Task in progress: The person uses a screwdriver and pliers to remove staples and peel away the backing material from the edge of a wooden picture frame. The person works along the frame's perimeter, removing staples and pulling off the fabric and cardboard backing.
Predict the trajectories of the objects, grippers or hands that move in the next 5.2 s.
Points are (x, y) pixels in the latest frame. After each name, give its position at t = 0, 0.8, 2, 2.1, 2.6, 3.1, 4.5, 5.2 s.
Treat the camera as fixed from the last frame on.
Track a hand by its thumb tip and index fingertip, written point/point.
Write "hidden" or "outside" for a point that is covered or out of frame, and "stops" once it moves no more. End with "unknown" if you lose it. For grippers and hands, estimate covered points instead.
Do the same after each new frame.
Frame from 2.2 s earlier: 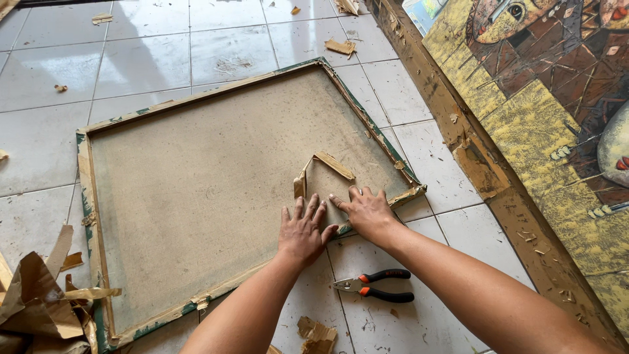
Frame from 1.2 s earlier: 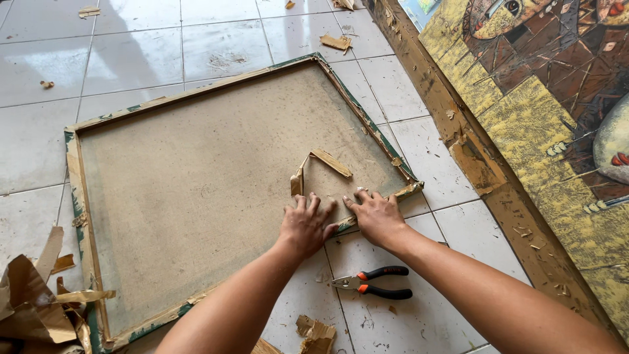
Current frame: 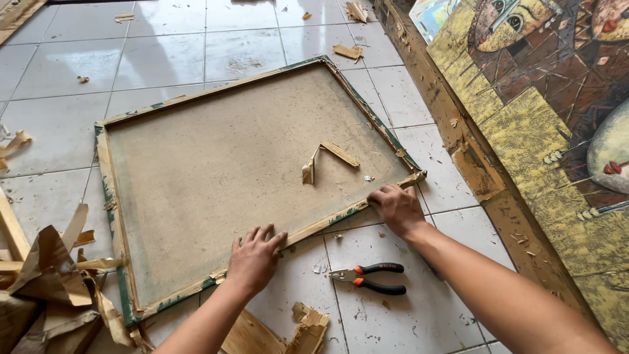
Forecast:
wooden-framed canvas painting: (246, 175) (247, 175) (226, 107) (235, 81) (178, 52) (168, 54) (202, 147) (237, 160)
left hand: (274, 254)/(285, 233) (282, 246)/(291, 235) (242, 154)/(245, 146) (230, 98)/(219, 97) outside outside (290, 166)/(316, 151) (313, 226)/(309, 197)
right hand: (366, 204)/(368, 201) (358, 216)/(358, 203) (365, 127)/(368, 83) (366, 82)/(369, 39) outside outside (361, 143)/(351, 136) (357, 214)/(339, 202)

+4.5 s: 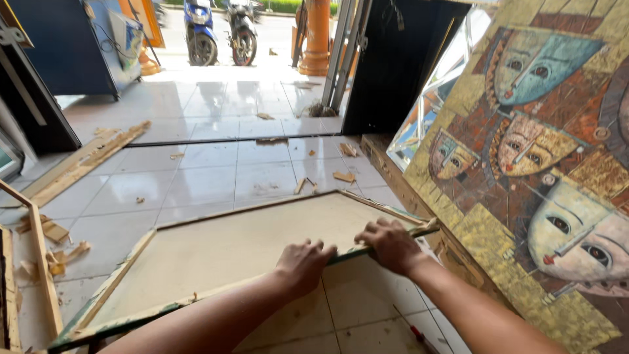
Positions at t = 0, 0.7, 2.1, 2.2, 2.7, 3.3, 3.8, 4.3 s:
wooden-framed canvas painting: (251, 251) (265, 263) (262, 257) (260, 256) (250, 260) (254, 261) (257, 261) (259, 260)
left hand: (313, 265)/(331, 253) (327, 323)/(322, 297) (278, 335)/(283, 329) (289, 341)/(307, 329) (304, 349)/(322, 321) (330, 317)/(332, 311) (342, 314)/(340, 315) (336, 324)/(332, 312)
right hand: (363, 247)/(356, 242) (365, 312)/(348, 302) (342, 290)/(342, 295) (345, 293)/(345, 299) (337, 320)/(337, 324) (364, 329)/(368, 333) (354, 309)/(350, 308) (358, 311)/(357, 310)

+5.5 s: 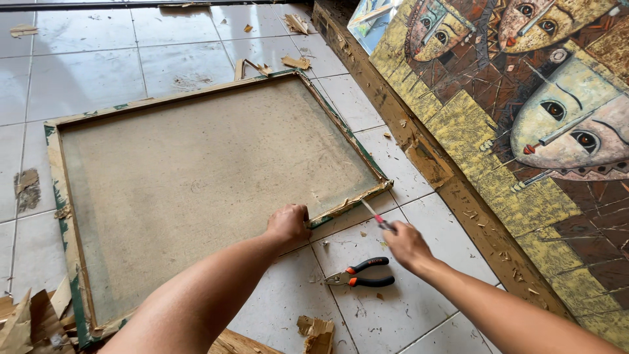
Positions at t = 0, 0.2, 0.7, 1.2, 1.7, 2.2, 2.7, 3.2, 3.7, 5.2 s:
wooden-framed canvas painting: (204, 179) (202, 178) (194, 176) (210, 159) (208, 157) (209, 157) (212, 151) (212, 146) (215, 141) (224, 142)
black and orange pliers: (360, 275) (360, 275) (360, 275) (360, 275) (360, 275) (360, 275) (360, 275) (363, 278) (351, 230) (340, 233)
red-collared screwdriver: (380, 221) (347, 230) (340, 230) (328, 220) (319, 235) (325, 238) (349, 229) (383, 243) stops
left hand: (310, 235)/(304, 223) (312, 234)/(305, 223) (311, 235)/(304, 222) (310, 233)/(306, 229) (310, 231)/(302, 227) (310, 232)/(301, 225) (289, 239)/(303, 218) (295, 251)/(306, 220) stops
right hand: (380, 236)/(385, 233) (351, 242)/(355, 237) (350, 242)/(341, 227) (325, 241)/(331, 221) (313, 241)/(326, 223) (329, 226)/(322, 234) (346, 237)/(354, 223) (368, 297)/(372, 281) (346, 242)/(357, 249) (342, 221)/(337, 240)

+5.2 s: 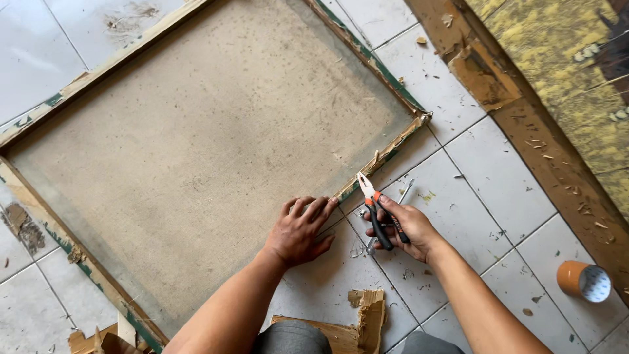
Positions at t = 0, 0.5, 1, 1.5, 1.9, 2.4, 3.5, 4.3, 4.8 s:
wooden-framed canvas painting: (211, 143) (210, 146) (187, 175) (198, 206) (196, 203) (192, 205) (189, 203) (199, 194) (194, 201)
black and orange pliers: (379, 209) (382, 199) (381, 277) (389, 259) (377, 245) (373, 285) (372, 323) stops
red-collared screwdriver: (395, 206) (395, 206) (395, 206) (395, 206) (395, 206) (395, 206) (346, 300) (372, 277) (372, 277)
left hand: (331, 237)/(334, 200) (330, 236)/(334, 200) (314, 237)/(330, 213) (319, 253)/(335, 230) (318, 253)/(335, 229) (318, 254)/(335, 230) (329, 250)/(320, 236) (329, 245)/(333, 229) (330, 245)/(331, 231)
right hand: (380, 196)/(378, 220) (373, 194)/(377, 216) (376, 239)/(377, 254) (390, 240)/(400, 233) (378, 238)/(389, 237) (379, 235)/(374, 257) (362, 288)/(359, 264) (365, 210)/(362, 199) (352, 223)/(352, 218)

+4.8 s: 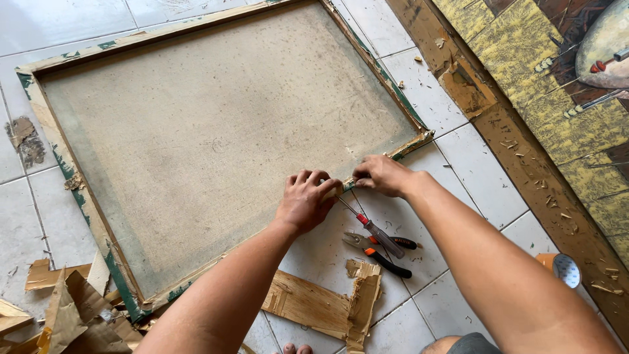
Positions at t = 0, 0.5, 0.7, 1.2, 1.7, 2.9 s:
red-collared screwdriver: (374, 230) (374, 230) (374, 230) (371, 216) (381, 205) (364, 198)
right hand: (357, 183)/(356, 181) (365, 178)/(365, 173) (364, 177)/(361, 175) (375, 232)/(373, 212) (386, 212)/(383, 200) (367, 207)/(366, 193)

